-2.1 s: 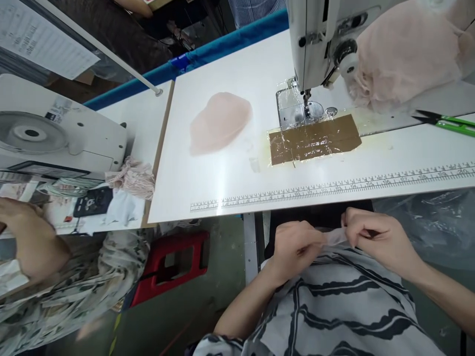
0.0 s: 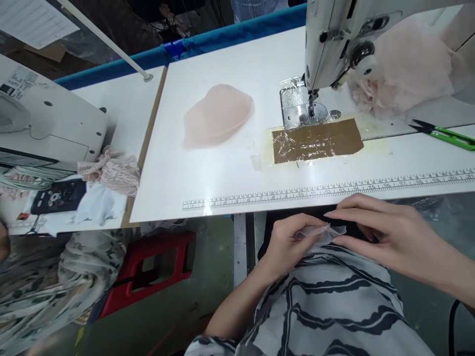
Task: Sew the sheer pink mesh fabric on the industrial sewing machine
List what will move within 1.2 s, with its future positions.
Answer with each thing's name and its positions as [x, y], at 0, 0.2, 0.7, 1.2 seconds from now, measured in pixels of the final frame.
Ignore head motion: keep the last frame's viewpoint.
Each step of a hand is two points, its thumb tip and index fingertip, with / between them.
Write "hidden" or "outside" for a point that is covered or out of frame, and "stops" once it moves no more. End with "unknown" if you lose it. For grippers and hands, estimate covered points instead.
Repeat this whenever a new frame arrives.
left hand: [326, 230]/[329, 229] [323, 228]/[325, 230] [330, 229]/[332, 227] [331, 210]/[327, 216]
right hand: [344, 237]/[330, 220] [328, 226]/[319, 222] [353, 210]/[362, 221] [382, 227]/[369, 204]

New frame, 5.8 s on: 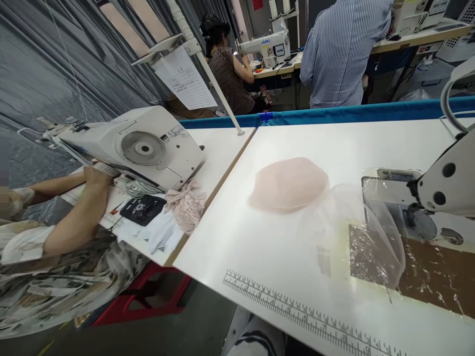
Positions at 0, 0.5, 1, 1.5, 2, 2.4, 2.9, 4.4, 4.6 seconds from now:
metal bobbin case: hidden hidden outside outside outside outside [471, 345] hidden hidden

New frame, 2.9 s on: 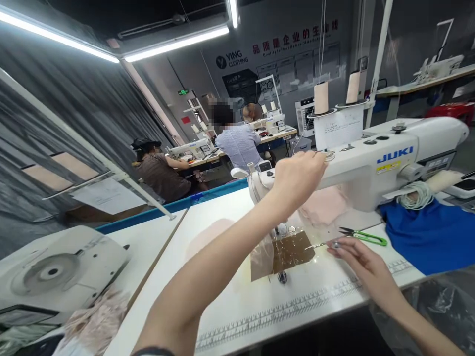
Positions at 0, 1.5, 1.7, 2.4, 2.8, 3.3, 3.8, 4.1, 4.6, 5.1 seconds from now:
empty metal bobbin: [335, 244] [324, 156] [320, 156] stops
bobbin wound with pale thread: [326, 155] hidden hidden hidden hidden hidden hidden [347, 182] hidden hidden
left hand: [321, 165]/[312, 172] [346, 199]/[337, 211] [345, 195]/[338, 205] [372, 209]/[362, 209] [363, 201]/[354, 202] [339, 184]/[333, 187] [337, 185]/[331, 188] [336, 184]/[329, 186] [331, 181]/[326, 183] [330, 177]/[323, 179]
right hand: [339, 251]/[332, 246] [340, 151]/[323, 153] [343, 155]/[323, 154] unknown

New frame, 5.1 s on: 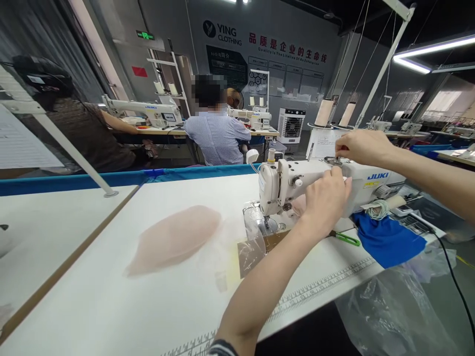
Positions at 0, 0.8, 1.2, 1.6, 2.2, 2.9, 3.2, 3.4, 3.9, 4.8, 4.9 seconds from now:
left hand: [349, 180]/[338, 181] [351, 183]/[339, 183] [349, 164]/[339, 164] [338, 171]/[329, 175] [329, 150]/[317, 149] [325, 154]/[315, 153] [336, 147]/[328, 146] [343, 153]/[335, 153] [335, 163]/[325, 161] stops
right hand: [340, 152]/[341, 158] [349, 159]/[347, 165] [345, 156]/[338, 157] [338, 166]/[336, 168] [331, 153]/[324, 152] [329, 157]/[326, 158] [335, 153]/[332, 154] [343, 157]/[339, 160] [344, 156]/[333, 161] stops

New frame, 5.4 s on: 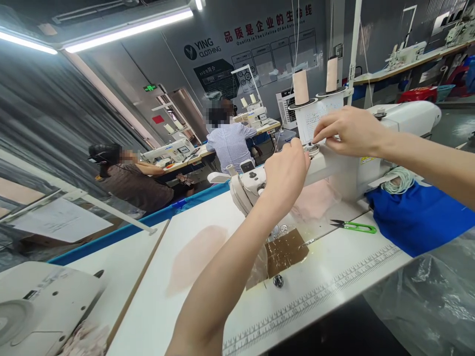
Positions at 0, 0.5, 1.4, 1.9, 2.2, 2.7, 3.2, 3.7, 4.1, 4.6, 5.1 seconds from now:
metal bobbin case: [278, 282] [278, 282] [278, 282] [278, 282] [278, 282] [278, 282] [278, 282] [278, 282] [278, 282] [280, 280] [277, 267]
bobbin wound with pale thread: hidden hidden hidden hidden hidden hidden hidden [320, 200] [305, 221] [289, 245] [274, 267]
green thread snips: [354, 226] [354, 226] [354, 226] [348, 226] [349, 215] [334, 148] [325, 145] [347, 212] [338, 234] [344, 233] [344, 233]
left hand: [303, 153]/[296, 154] [303, 153]/[294, 154] [300, 148]/[295, 156] [299, 151]/[295, 158] [300, 152]/[296, 159] [302, 153]/[298, 160] [303, 153]/[298, 159] [317, 191]/[310, 198] [284, 249]/[281, 263] [258, 253]/[257, 266] [271, 261]/[278, 266]
right hand: [326, 136]/[316, 146] [321, 141]/[313, 144] [313, 161]/[313, 142] [363, 239]/[350, 246] [371, 217]/[347, 214] [354, 146]/[335, 139] [343, 141]/[326, 139] [349, 205]/[336, 189] [339, 238]/[330, 228] [282, 283]/[277, 281] [281, 273]/[274, 265]

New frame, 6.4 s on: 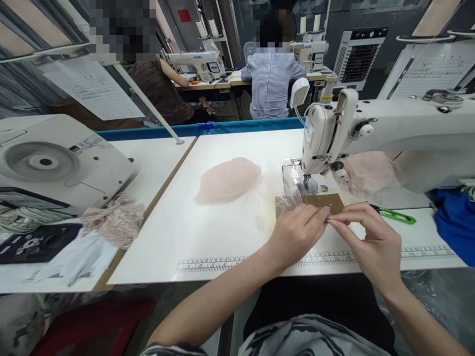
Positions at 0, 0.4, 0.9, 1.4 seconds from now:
left hand: [324, 218]/[328, 211] [322, 217]/[327, 210] [333, 221]/[338, 211] [334, 220]/[337, 208]
right hand: [336, 222]/[333, 223] [334, 227]/[332, 230] [344, 216]/[341, 224] [358, 218]/[356, 224]

